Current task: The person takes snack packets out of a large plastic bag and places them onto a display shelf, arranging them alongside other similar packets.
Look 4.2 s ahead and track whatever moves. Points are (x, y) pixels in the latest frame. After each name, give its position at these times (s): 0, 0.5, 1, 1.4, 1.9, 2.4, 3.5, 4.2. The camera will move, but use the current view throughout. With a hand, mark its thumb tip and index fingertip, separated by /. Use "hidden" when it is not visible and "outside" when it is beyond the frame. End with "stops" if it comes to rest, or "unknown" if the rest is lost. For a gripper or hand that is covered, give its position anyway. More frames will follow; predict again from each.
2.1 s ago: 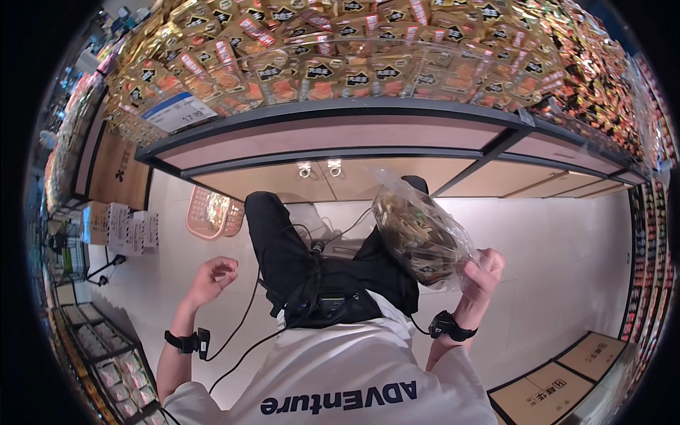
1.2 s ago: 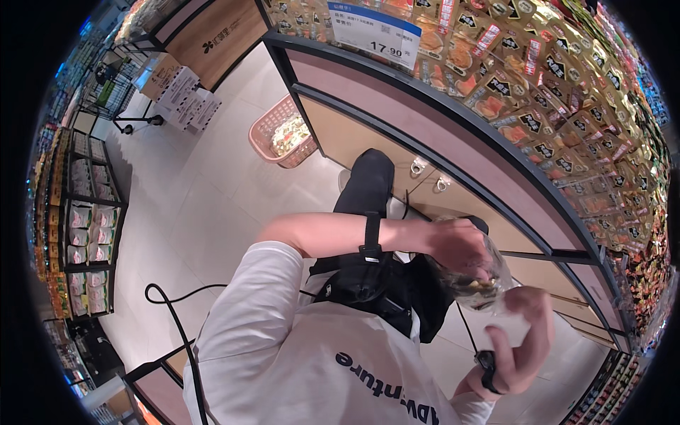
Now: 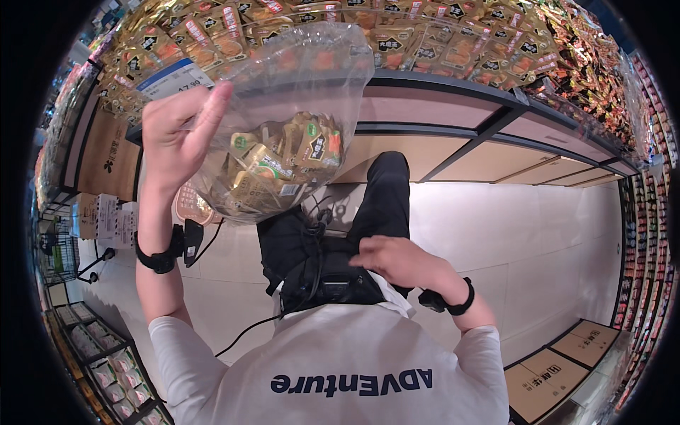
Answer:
clear plastic bag of snack packets: (278, 138) (191, 168) (224, 179) (250, 187) (304, 203) (296, 194) (300, 182) (316, 168)
right hand: (374, 267)/(357, 262) (320, 209)/(326, 190) (319, 231)/(321, 228) (378, 342)/(356, 331) (387, 276)/(393, 255) (404, 253)/(401, 234) (351, 151)/(355, 132) (370, 153)/(372, 152)

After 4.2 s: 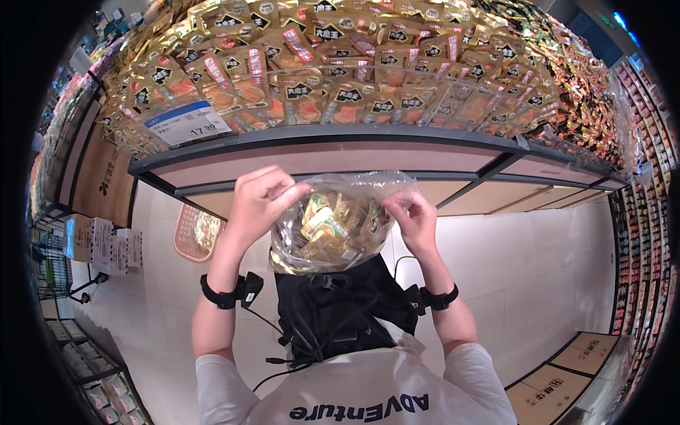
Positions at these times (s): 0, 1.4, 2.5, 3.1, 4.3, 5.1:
clear plastic bag of snack packets: (335, 223) (347, 243) (337, 235) (330, 246) (342, 244) (337, 260)
left hand: (304, 189)/(287, 193) (296, 238)/(282, 222) (247, 206)/(249, 204) (233, 210)/(228, 203) (310, 247)/(311, 241) (313, 250)/(314, 244)
right hand: (385, 205)/(387, 205) (407, 241)/(413, 239) (419, 216)/(423, 215) (415, 230)/(421, 229) (406, 254)/(396, 243) (339, 258)/(330, 241)

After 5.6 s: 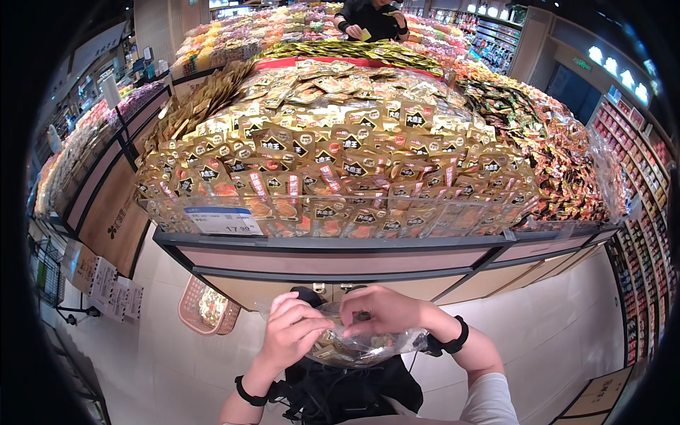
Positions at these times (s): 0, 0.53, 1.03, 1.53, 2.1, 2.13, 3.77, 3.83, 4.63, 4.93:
clear plastic bag of snack packets: (351, 342) (352, 339) (339, 330) (342, 332) (341, 336) (343, 339) (353, 337) (354, 338) (347, 340) (354, 338)
left hand: (327, 329)/(329, 325) (333, 326)/(336, 320) (354, 331)/(343, 328) (359, 329)/(353, 326) (338, 328)/(333, 330) (340, 329)/(335, 333) (342, 326)/(337, 329) (341, 327)/(337, 328) (340, 330)/(335, 336) (331, 316)/(335, 306)
right hand: (349, 336)/(351, 325) (362, 332)/(364, 323) (359, 315)/(357, 311) (365, 323)/(366, 314) (357, 324)/(350, 322) (357, 325)/(352, 323) (353, 325)/(353, 317) (355, 326)/(354, 317) (358, 333)/(354, 325) (357, 325)/(356, 316)

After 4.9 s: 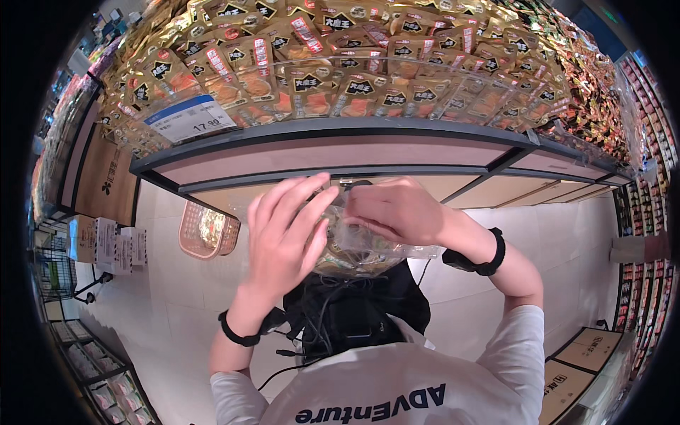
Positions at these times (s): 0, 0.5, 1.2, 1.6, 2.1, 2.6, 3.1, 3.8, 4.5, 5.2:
clear plastic bag of snack packets: (351, 242) (347, 242) (379, 228) (389, 223) (362, 223) (361, 223) (356, 228) (353, 240) (346, 241) (359, 237)
left hand: (321, 214)/(324, 201) (325, 217)/(322, 209) (304, 194)/(313, 189) (307, 227)/(328, 215) (317, 241)/(321, 226) (315, 207)/(316, 205) (315, 209)/(316, 210) (335, 213)/(341, 202) (342, 211)/(344, 210) (349, 209)/(351, 198)
right hand: (355, 225)/(353, 213) (362, 246)/(365, 228) (321, 237)/(337, 217) (309, 236)/(333, 234) (322, 245)/(339, 245) (320, 252)/(337, 255) (340, 252)/(341, 256) (367, 209)/(371, 204) (372, 231)/(365, 222) (380, 202)/(381, 195)

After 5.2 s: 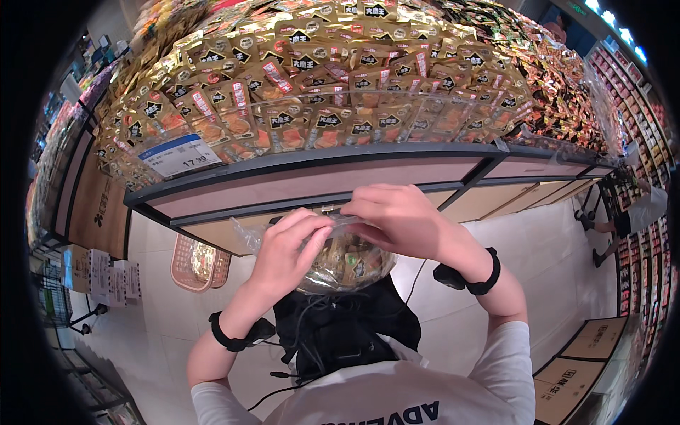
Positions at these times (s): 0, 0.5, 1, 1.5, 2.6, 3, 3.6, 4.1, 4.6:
clear plastic bag of snack packets: (340, 257) (342, 258) (341, 256) (335, 247) (325, 258) (321, 258) (317, 260) (315, 257) (318, 265)
left hand: (329, 232)/(330, 222) (336, 230)/(337, 222) (338, 233)/(335, 234) (298, 227)/(289, 222) (326, 261)/(308, 261) (325, 253)/(329, 260) (329, 277)/(336, 294) (323, 279)/(327, 296) (341, 303)/(330, 312)
right hand: (356, 223)/(356, 217) (361, 233)/(364, 227) (369, 246)/(359, 235) (368, 204)/(370, 199) (329, 239)/(327, 232) (335, 251)/(332, 242) (333, 250)/(317, 237) (331, 260)/(330, 253) (320, 237)/(323, 224)

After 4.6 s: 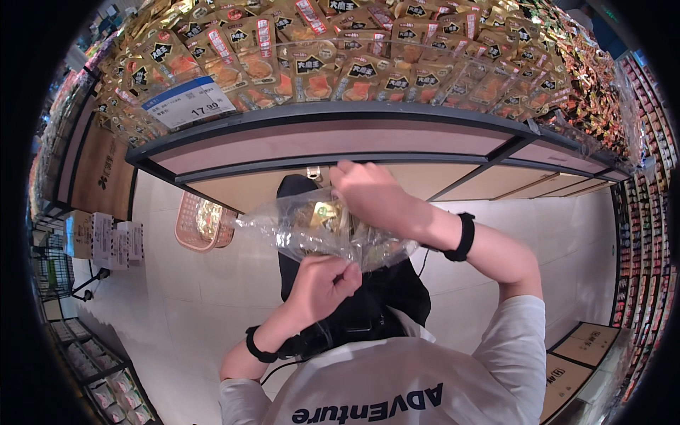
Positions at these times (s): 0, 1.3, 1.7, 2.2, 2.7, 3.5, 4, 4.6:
clear plastic bag of snack packets: (335, 228) (368, 248) (376, 253) (355, 266) (331, 249) (360, 256) (373, 274) (373, 274)
bunch of gold snack packets: hidden hidden hidden hidden hidden (388, 229) (407, 223) (343, 231)
left hand: (356, 272)/(344, 282) (319, 303)/(287, 290) (318, 294)/(299, 287) (317, 298)/(325, 273) (287, 265)/(290, 254) (288, 257)/(282, 251) (269, 308)/(289, 247) (318, 249)/(359, 216)
right hand: (339, 198)/(343, 184) (399, 307)/(418, 295) (427, 285)/(441, 281) (367, 261)/(362, 236) (351, 225)/(340, 201) (416, 238)/(393, 217) (426, 226)/(420, 203) (350, 218)/(333, 183)

